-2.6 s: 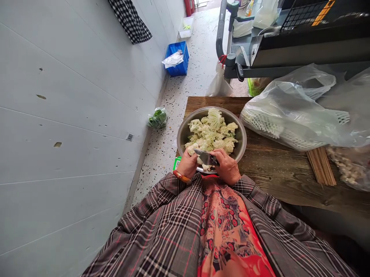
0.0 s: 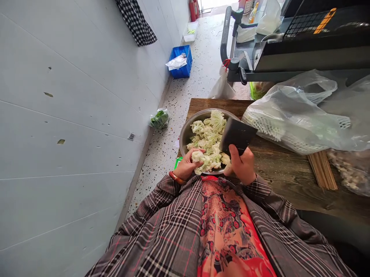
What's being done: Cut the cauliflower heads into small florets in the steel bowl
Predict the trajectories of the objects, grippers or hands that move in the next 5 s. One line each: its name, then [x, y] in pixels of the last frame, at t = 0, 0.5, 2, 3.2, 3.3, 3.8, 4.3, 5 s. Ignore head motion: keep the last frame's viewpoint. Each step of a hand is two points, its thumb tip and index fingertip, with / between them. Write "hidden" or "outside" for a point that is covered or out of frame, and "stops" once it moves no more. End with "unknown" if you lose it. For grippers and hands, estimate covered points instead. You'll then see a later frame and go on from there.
cleaver with wooden handle: [236, 141] [224, 146] [220, 145] [215, 151] [216, 151] [212, 151] [212, 149] [220, 144]
cauliflower piece: [198, 158] [200, 156] [191, 151] [200, 152] [201, 152] [200, 152] [202, 154] [194, 151]
left hand: [205, 162]/[204, 152] [208, 159]/[207, 146] [193, 158]/[193, 142] [203, 159]/[200, 142] [204, 159]/[201, 143] [209, 160]/[202, 144] [205, 160]/[200, 149] [200, 157]/[193, 146]
right hand: [230, 147]/[227, 149] [221, 144]/[217, 145] [217, 149]/[212, 148] [213, 158]/[209, 159] [213, 157]/[210, 159] [211, 156]/[206, 156] [211, 155]/[207, 156] [217, 148]/[216, 152]

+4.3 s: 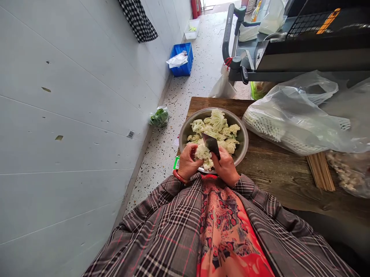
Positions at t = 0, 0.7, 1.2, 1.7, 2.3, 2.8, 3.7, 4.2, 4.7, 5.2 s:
cleaver with wooden handle: [212, 148] [220, 142] [208, 157] [203, 163] [202, 159] [203, 155] [214, 145] [201, 160] stops
cauliflower piece: [202, 152] [193, 150] [192, 150] [192, 150] [193, 150] [194, 154] [192, 153] [189, 151] [189, 152] [192, 153]
left hand: [205, 158]/[200, 148] [200, 155]/[193, 144] [199, 158]/[193, 144] [200, 158]/[194, 144] [203, 158]/[197, 148] [204, 158]/[198, 150] [196, 159]/[194, 149] [196, 158]/[192, 146] [197, 159]/[194, 148] [199, 160]/[195, 149]
right hand: [211, 154]/[207, 155] [217, 147]/[216, 151] [208, 160]/[200, 153] [208, 165]/[198, 154] [204, 162]/[198, 155] [204, 159]/[201, 159] [214, 150]/[214, 157] [202, 163]/[194, 154] [201, 166]/[193, 157] [200, 165]/[195, 157]

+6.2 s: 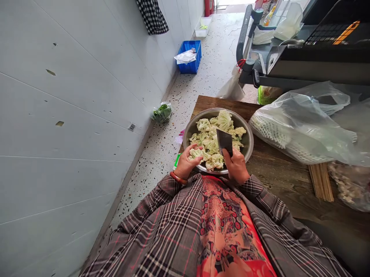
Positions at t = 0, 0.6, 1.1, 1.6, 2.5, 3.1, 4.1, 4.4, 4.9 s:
cleaver with wooden handle: [225, 145] [214, 154] [212, 157] [212, 156] [211, 159] [213, 156] [220, 149] [220, 148] [231, 143]
left hand: [202, 157]/[199, 145] [199, 158]/[196, 143] [204, 158]/[200, 142] [206, 159]/[204, 145] [207, 163]/[209, 153] [208, 155]/[207, 145] [209, 156]/[206, 153] [207, 158]/[206, 157] [193, 154]/[194, 154]
right hand: [222, 150]/[220, 153] [213, 159]/[207, 153] [211, 163]/[204, 156] [212, 163]/[206, 155] [211, 165]/[205, 161] [212, 161]/[212, 167] [218, 154]/[221, 165] [217, 152]/[221, 163] [227, 144]/[223, 150]

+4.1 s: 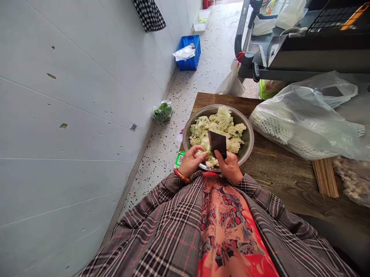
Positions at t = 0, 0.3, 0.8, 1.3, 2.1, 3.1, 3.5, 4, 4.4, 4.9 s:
cleaver with wooden handle: [218, 147] [218, 146] [229, 140] [226, 140] [218, 147] [212, 147] [210, 150] [210, 152] [235, 145] [224, 145]
cauliflower piece: [202, 153] [199, 155] [194, 154] [192, 151] [197, 148] [200, 148] [199, 151] [201, 150] [197, 150] [185, 149]
left hand: [207, 154]/[204, 151] [205, 157]/[204, 155] [190, 153]/[192, 153] [196, 152]/[194, 151] [203, 154]/[196, 138] [204, 152]/[202, 142] [209, 155]/[202, 145] [209, 155]/[206, 146] [197, 148]/[197, 145] [185, 147]/[183, 144]
right hand: [216, 152]/[220, 163] [215, 150]/[219, 161] [225, 141]/[222, 147] [222, 143]/[215, 144] [213, 152]/[210, 155] [210, 153]/[208, 155] [209, 156]/[206, 155] [211, 156]/[207, 152] [231, 145]/[226, 147] [220, 147]/[217, 147]

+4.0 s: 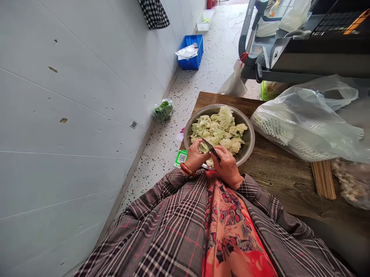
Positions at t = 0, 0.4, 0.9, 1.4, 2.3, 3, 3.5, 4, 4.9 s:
cleaver with wooden handle: [212, 150] [237, 144] [226, 144] [232, 145] [237, 141] [228, 136] [233, 135] [206, 152] [209, 154]
cauliflower piece: [203, 148] [199, 148] [186, 147] hidden hidden hidden hidden hidden hidden
large cauliflower piece: [204, 122] [204, 122] [204, 122] [204, 122] [203, 118] [210, 142] [201, 143] [199, 144] [199, 146]
left hand: [211, 153]/[207, 144] [199, 145]/[198, 143] [186, 145]/[184, 142] [194, 140]/[194, 138] [198, 117]/[198, 118] [214, 152]/[208, 133] [208, 152]/[197, 131] [206, 151]/[199, 138] [207, 152]/[202, 143]
right hand: [213, 154]/[209, 150] [233, 144]/[228, 146] [222, 146]/[219, 146] [228, 146]/[225, 146] [234, 147]/[233, 151] [221, 142]/[219, 141] [228, 147]/[224, 147] [218, 157]/[212, 149] [221, 156]/[215, 151]

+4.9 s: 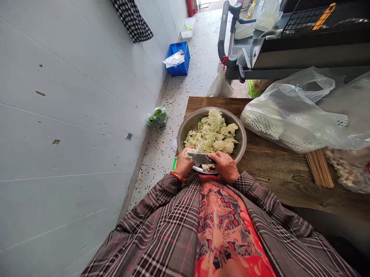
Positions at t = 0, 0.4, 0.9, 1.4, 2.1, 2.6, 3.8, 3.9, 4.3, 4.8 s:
cleaver with wooden handle: [202, 159] [198, 159] [220, 138] [208, 136] [226, 118] hidden [202, 165] [201, 165] [204, 153] [210, 149]
large cauliflower piece: [191, 153] [193, 154] [196, 155] [198, 157] [190, 158] [190, 154] [190, 155] [189, 155] [189, 152] [186, 154]
left hand: [199, 157]/[194, 149] [203, 161]/[196, 152] [204, 163]/[198, 148] [204, 165]/[201, 150] [192, 166]/[191, 149] [188, 157]/[187, 144] [198, 164]/[188, 146] [198, 163]/[187, 146] [197, 159]/[189, 146] [190, 159]/[185, 147]
right hand: [214, 160]/[208, 155] [211, 163]/[203, 158] [217, 147]/[216, 152] [204, 151]/[204, 148] [214, 134]/[215, 129] unknown

